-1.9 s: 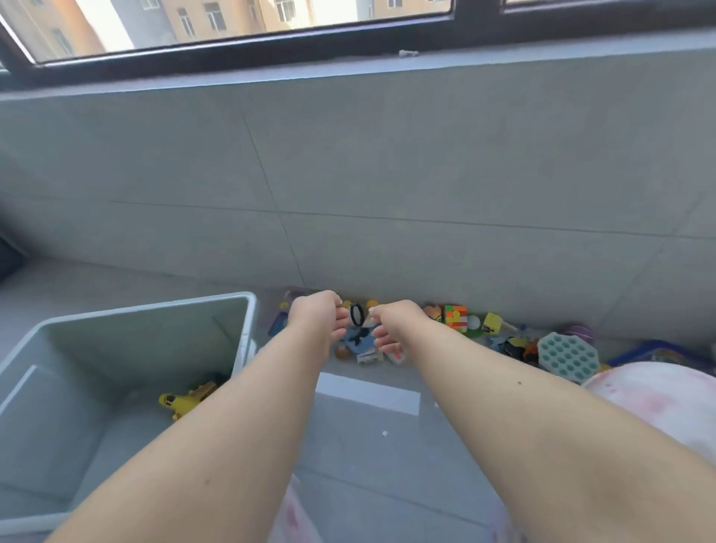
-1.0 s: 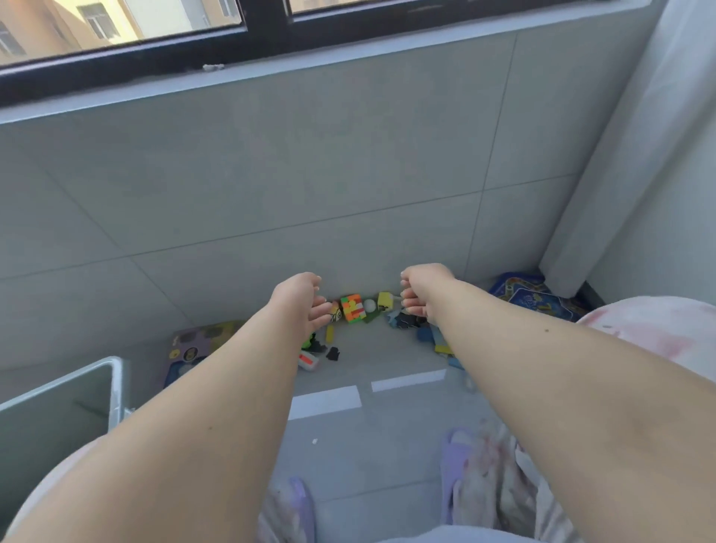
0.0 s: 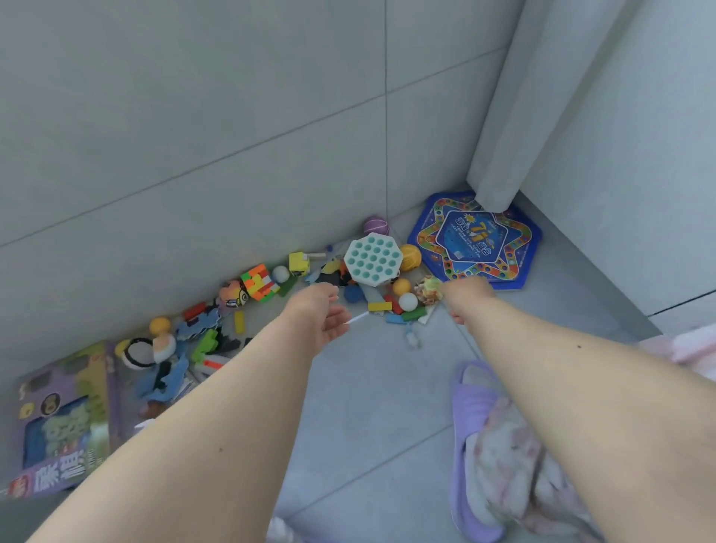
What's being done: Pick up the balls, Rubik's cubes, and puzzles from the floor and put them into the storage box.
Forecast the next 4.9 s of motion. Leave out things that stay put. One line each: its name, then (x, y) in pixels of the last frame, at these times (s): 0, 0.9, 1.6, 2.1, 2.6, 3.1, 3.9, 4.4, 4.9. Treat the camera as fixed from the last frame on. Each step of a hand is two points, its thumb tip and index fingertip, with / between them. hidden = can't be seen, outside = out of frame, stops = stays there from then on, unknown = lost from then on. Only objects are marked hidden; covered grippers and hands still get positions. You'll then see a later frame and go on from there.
white ping-pong ball: (408, 301) (397, 299) (352, 332) (353, 348) (349, 350) (349, 357) (341, 346) (334, 344) (326, 346)
multicolored knobby ball: (428, 290) hidden (363, 315) (368, 337) (360, 341) (358, 341) (344, 333) (343, 325) (349, 330)
green wooden block: (414, 315) (414, 315) (414, 315) (408, 311) (389, 326) (368, 343) (354, 331) (338, 342) (330, 344)
yellow wooden block: hidden hidden (403, 298) (403, 298) (398, 298) (359, 329) (345, 310) (337, 307) (330, 306)
left hand: (336, 293)/(339, 300) (373, 309)/(377, 315) (363, 298)/(384, 312) (366, 324)/(372, 321) (353, 316)/(367, 326) (361, 321)/(367, 333) (345, 313)/(359, 314) (343, 305)/(359, 312) (338, 310)/(348, 314)
right hand: (441, 288)/(450, 289) (394, 306)/(403, 278) (350, 309)/(363, 294) (399, 311)/(409, 296) (412, 303)/(413, 293) (357, 347)/(361, 342) (344, 335)/(342, 302) (340, 286)/(343, 281) (429, 315)/(430, 309)

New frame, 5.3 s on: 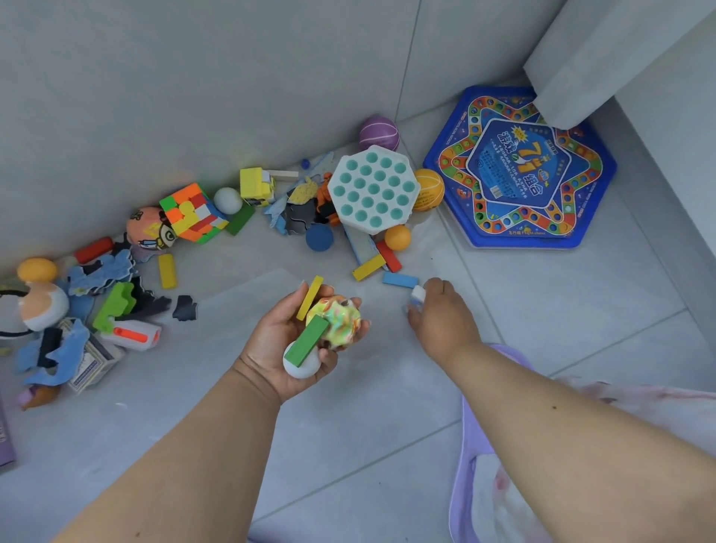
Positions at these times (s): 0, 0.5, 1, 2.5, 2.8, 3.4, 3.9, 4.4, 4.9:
white ping-pong ball: (301, 362) (301, 364) (293, 367) (291, 369) (292, 370) (299, 366) (291, 366) (3, 451) hidden
multicolored knobby ball: (337, 321) (336, 324) (329, 325) (326, 328) (327, 329) (334, 326) (327, 322) (19, 356) hidden
green wooden block: (307, 340) (305, 343) (297, 346) (295, 346) (295, 349) (304, 343) (293, 345) outside hidden
yellow wooden block: (309, 298) (308, 301) (298, 304) (295, 305) (296, 305) (306, 300) (290, 303) outside hidden
white wooden block: (418, 294) (407, 277) (407, 288) (389, 265) (392, 265) (445, 246) (431, 258) (30, 306) hidden
yellow wooden block: (368, 268) (368, 268) (368, 268) hidden hidden (431, 242) (417, 258) outside hidden
red wooden block: (388, 256) (388, 256) (388, 256) (383, 253) (381, 259) (424, 235) (411, 247) (0, 241) hidden
orange ping-pong ball: (397, 237) (397, 237) (397, 237) (397, 237) (397, 237) (406, 269) (414, 296) hidden hidden
left hand: (321, 283)/(336, 294) (316, 287)/(335, 297) (308, 288)/(327, 299) (307, 291)/(325, 301) (306, 292)/(325, 302) (321, 290)/(334, 300) (303, 285)/(321, 297) outside unknown
right hand: (410, 303)/(429, 291) (395, 287)/(409, 270) (405, 295)/(414, 280) (392, 274)/(407, 255) (386, 269)/(404, 264) (427, 253)/(440, 246) (413, 267)/(420, 265) outside/(27, 312) unknown

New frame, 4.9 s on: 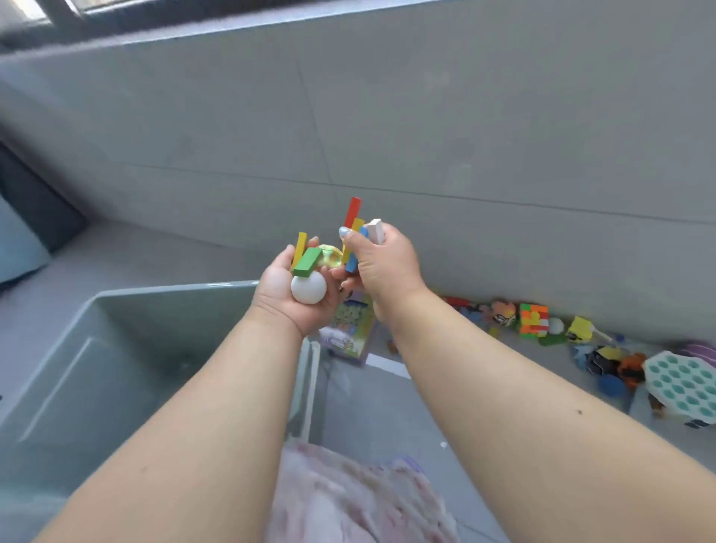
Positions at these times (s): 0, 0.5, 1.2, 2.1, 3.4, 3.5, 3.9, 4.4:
white ping-pong ball: (309, 288) (201, 407) hidden hidden hidden hidden hidden hidden
multicolored knobby ball: (328, 257) (199, 387) (246, 373) hidden hidden hidden hidden hidden
green wooden block: (307, 262) (212, 383) hidden hidden hidden hidden hidden hidden
yellow wooden block: (299, 250) (189, 378) hidden hidden hidden hidden hidden hidden
blue wooden block: (356, 252) (235, 395) hidden hidden hidden hidden hidden hidden
yellow wooden block: (351, 238) (207, 399) hidden hidden hidden hidden hidden hidden
red wooden block: (352, 212) (215, 372) hidden hidden hidden hidden hidden hidden
black puzzle piece: (491, 362) (491, 362) (491, 362) (491, 362) (491, 362) (490, 360) (481, 366) (468, 373)
left hand: (307, 243)/(326, 242) (195, 374)/(209, 372) (219, 351)/(243, 367) (446, 233)/(451, 258) (476, 334)/(477, 346) (475, 343)/(477, 354) (477, 362)/(482, 371) (477, 354)/(486, 359)
right hand: (342, 233)/(354, 239) (211, 381)/(221, 382) (264, 338)/(276, 345) (502, 276)/(497, 297) (512, 354)/(518, 348) (499, 358)/(500, 347) (492, 376)/(498, 368) (501, 345)/(488, 330)

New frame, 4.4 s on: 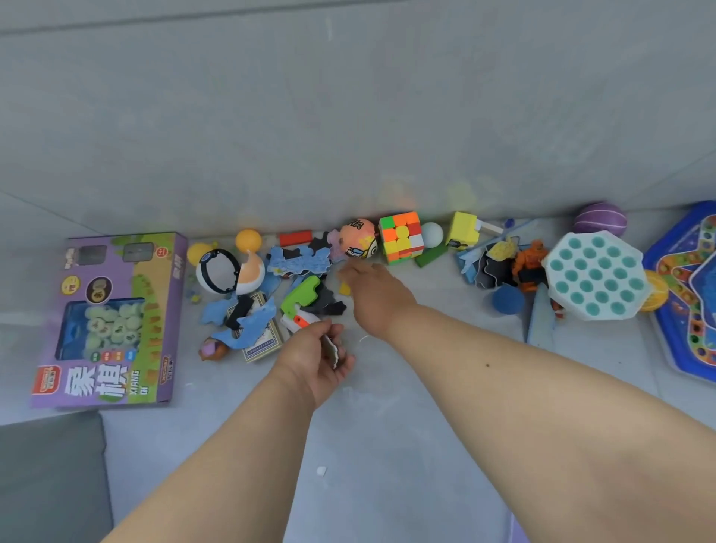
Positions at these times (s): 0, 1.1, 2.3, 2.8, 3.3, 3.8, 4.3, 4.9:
yellow wooden block: (345, 288) (339, 356) hidden hidden hidden hidden hidden outside
Rubik's cube: (401, 236) (391, 254) (299, 286) (321, 293) (327, 302) (287, 280) outside outside
peach cartoon ball: (358, 237) (358, 237) (334, 309) (338, 341) (340, 352) (314, 322) outside outside
white ping-pong ball: (431, 234) (431, 234) (431, 234) (431, 234) (414, 245) (394, 251) hidden outside
yellow cube toy: (463, 230) (463, 230) (463, 230) (469, 220) (438, 234) (375, 276) outside outside
left hand: (333, 323)/(345, 331) (332, 305)/(352, 311) (278, 270)/(337, 269) (297, 274)/(343, 284) (303, 284)/(347, 292) (258, 257)/(312, 263) unknown
right hand: (363, 295)/(343, 272) (383, 265)/(402, 234) (338, 319)/(345, 289) (418, 250)/(450, 212) (412, 259)/(419, 229) (379, 273)/(373, 247) unknown

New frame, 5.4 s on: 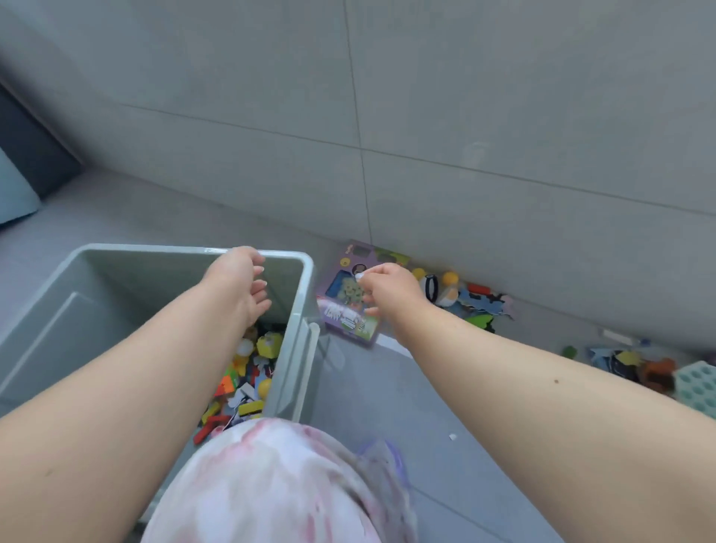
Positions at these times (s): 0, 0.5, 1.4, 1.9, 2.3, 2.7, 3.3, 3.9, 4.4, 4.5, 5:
white egg toy with black band: (436, 290) (436, 290) (440, 284) (506, 303) (529, 336) (525, 342) (524, 349) (550, 346) (553, 342) (553, 343) (546, 348)
stack of blue and black puzzle pieces: (481, 302) (481, 302) (481, 302) (487, 307) (491, 310) (490, 289) (521, 317) (549, 315) (554, 312) (554, 311) (546, 315)
left hand: (264, 262)/(270, 271) (434, 251)/(426, 254) (450, 292)/(431, 270) (513, 302)/(501, 295) (487, 319)/(482, 297) (472, 295)/(473, 285) (507, 309)/(509, 324) (480, 324)/(469, 313) (497, 320)/(500, 298) stops
right hand: (357, 279)/(362, 282) (498, 310)/(503, 311) (487, 309)/(486, 307) (489, 310)/(500, 291) (514, 320)/(528, 319) (521, 322)/(517, 321) (516, 322)/(508, 322) (546, 321)/(542, 315) (551, 317)/(545, 311) (551, 317)/(544, 310) (543, 321)/(538, 314)

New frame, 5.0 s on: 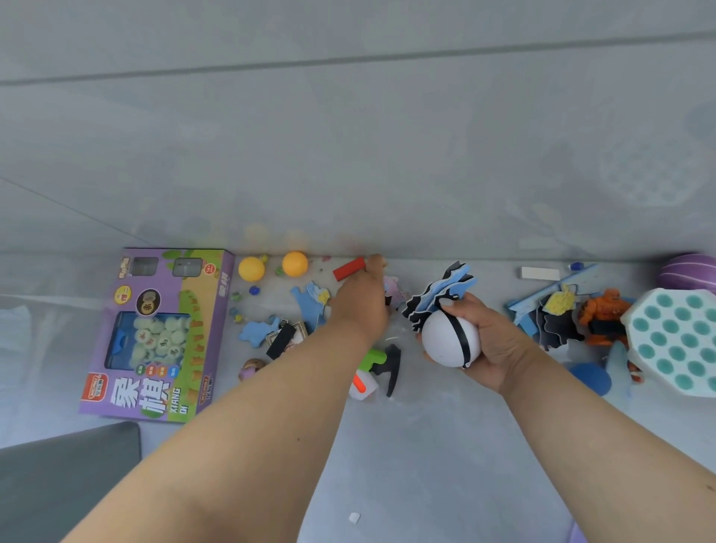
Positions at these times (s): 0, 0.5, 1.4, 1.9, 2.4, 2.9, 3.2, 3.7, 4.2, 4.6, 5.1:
white egg toy with black band: (451, 338) (431, 327) (440, 322) (437, 318) (360, 306) outside outside outside hidden hidden hidden
stack of blue and black puzzle pieces: (440, 291) (419, 281) (431, 277) (428, 273) (317, 251) hidden hidden hidden hidden hidden hidden
pink puzzle piece: (392, 289) (362, 286) (379, 292) (389, 297) (232, 237) hidden hidden hidden hidden hidden hidden
red wooden block: (349, 269) (357, 265) hidden hidden (279, 240) hidden hidden hidden hidden hidden hidden
left hand: (383, 303)/(379, 267) (355, 294)/(352, 279) (364, 307)/(361, 288) (374, 312)/(370, 293) (289, 239)/(274, 243) unknown
right hand: (437, 303)/(428, 293) (417, 294)/(409, 284) (428, 288)/(420, 279) (424, 283)/(416, 275) (324, 261)/(311, 258) unknown

